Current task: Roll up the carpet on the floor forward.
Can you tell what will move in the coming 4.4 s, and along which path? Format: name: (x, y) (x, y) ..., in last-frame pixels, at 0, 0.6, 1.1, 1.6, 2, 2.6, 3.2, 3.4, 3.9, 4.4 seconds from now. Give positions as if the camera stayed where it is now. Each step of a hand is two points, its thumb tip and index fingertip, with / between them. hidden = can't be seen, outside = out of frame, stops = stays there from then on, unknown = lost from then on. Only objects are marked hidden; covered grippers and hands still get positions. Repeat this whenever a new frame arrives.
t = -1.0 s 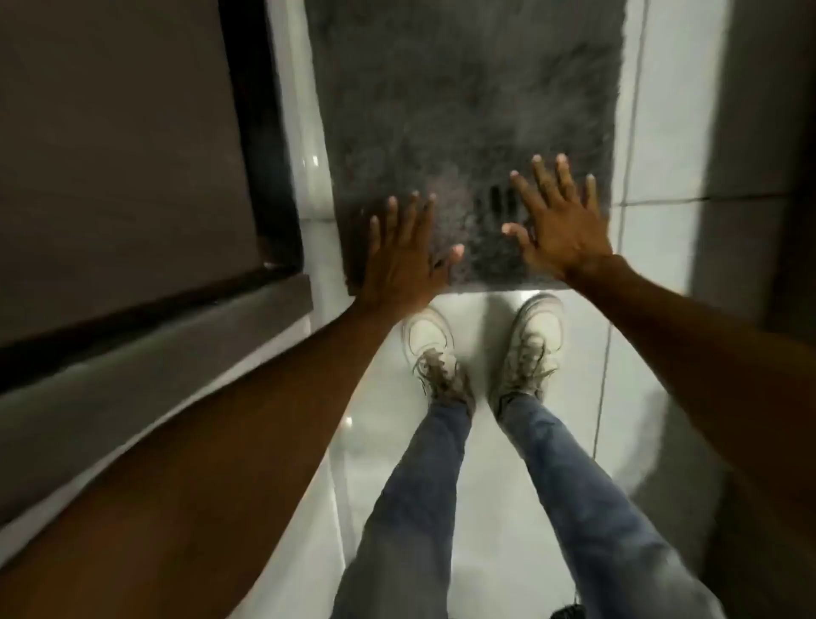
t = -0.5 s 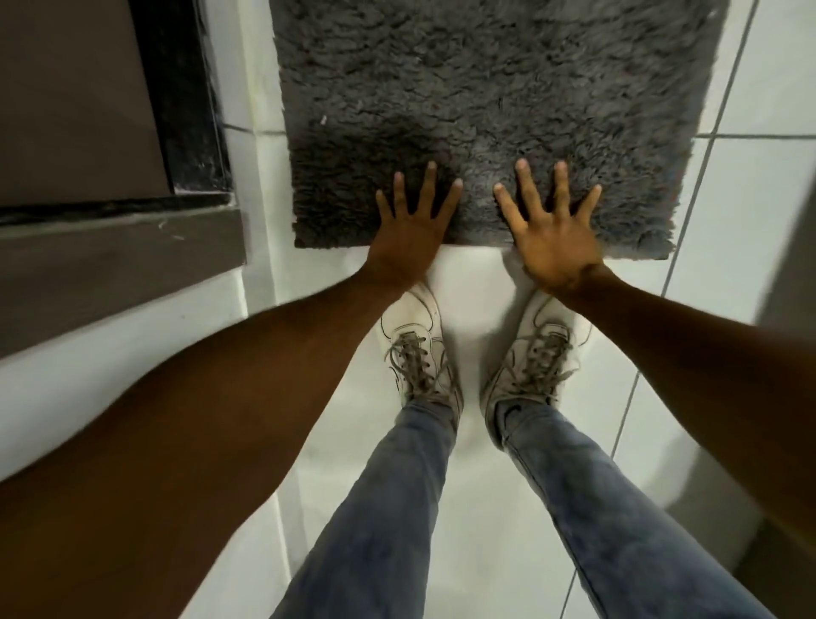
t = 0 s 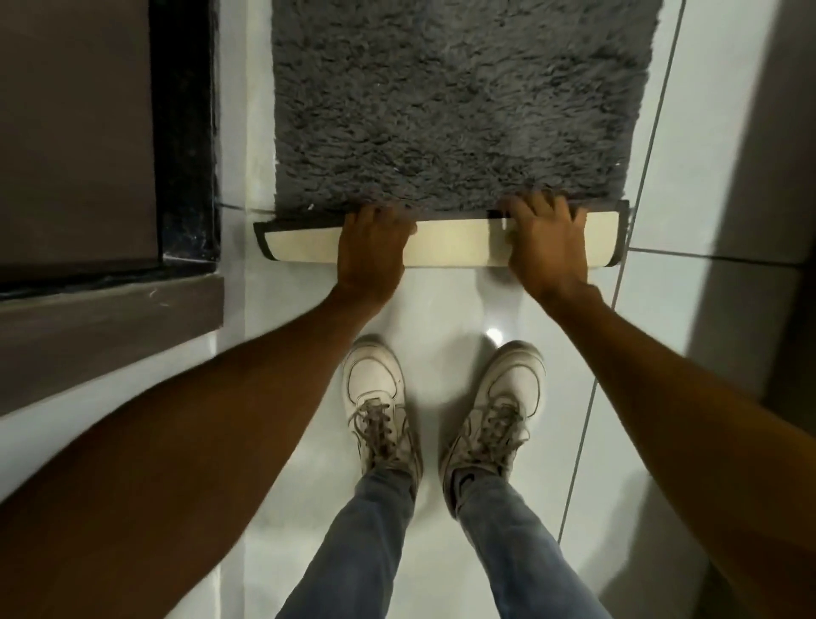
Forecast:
gray shaggy carpet with cream backing: (456, 140) (456, 158) (454, 110) (454, 111) (460, 123) (460, 127) (476, 102) (479, 85) (484, 113) (490, 103)
left hand: (390, 247)/(405, 227) (404, 265)/(410, 239) (396, 226)/(410, 203) (419, 236)/(430, 194) (437, 279)/(427, 239) (461, 252)/(448, 185) (457, 286)/(450, 232) (453, 259)/(449, 206) (469, 270)/(459, 186) (450, 273)/(458, 213)
right hand: (518, 244)/(510, 209) (510, 269)/(512, 259) (477, 256)/(487, 220) (477, 229)/(483, 200) (489, 279)/(484, 239) (466, 244)/(480, 182) (473, 282)/(476, 242) (488, 259)/(499, 221) (472, 258)/(497, 193) (495, 283)/(498, 228)

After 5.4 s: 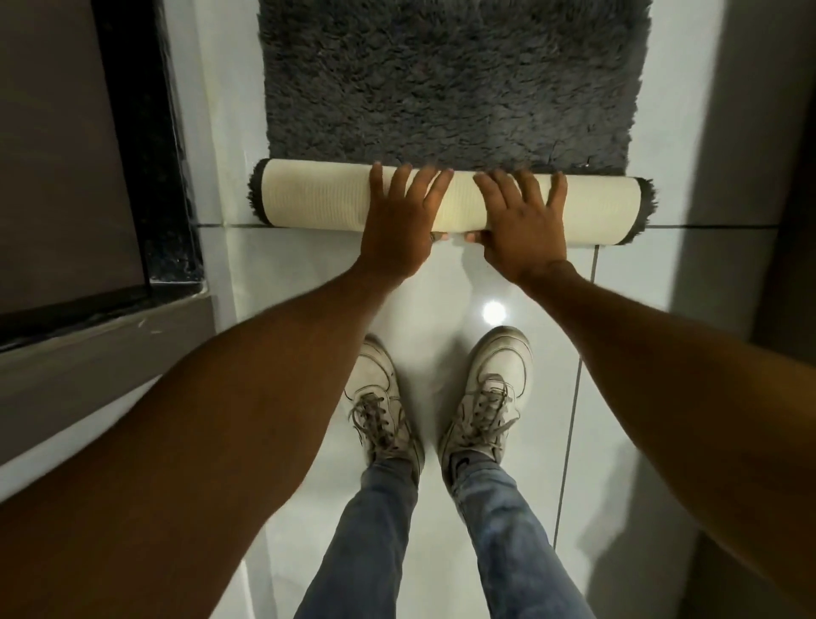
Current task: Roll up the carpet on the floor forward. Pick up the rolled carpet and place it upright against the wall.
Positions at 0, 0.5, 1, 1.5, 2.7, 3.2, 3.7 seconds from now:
gray shaggy carpet with cream backing: (451, 138) (450, 181) (453, 164) (460, 235) hidden hidden hidden
left hand: (440, 231)/(438, 170) (439, 242)/(441, 190) (439, 222)/(438, 157) (449, 311)/(438, 216) unknown
right hand: (477, 239)/(488, 179) (486, 235)/(496, 184) (479, 229)/(488, 156) (486, 260)/(481, 209) unknown

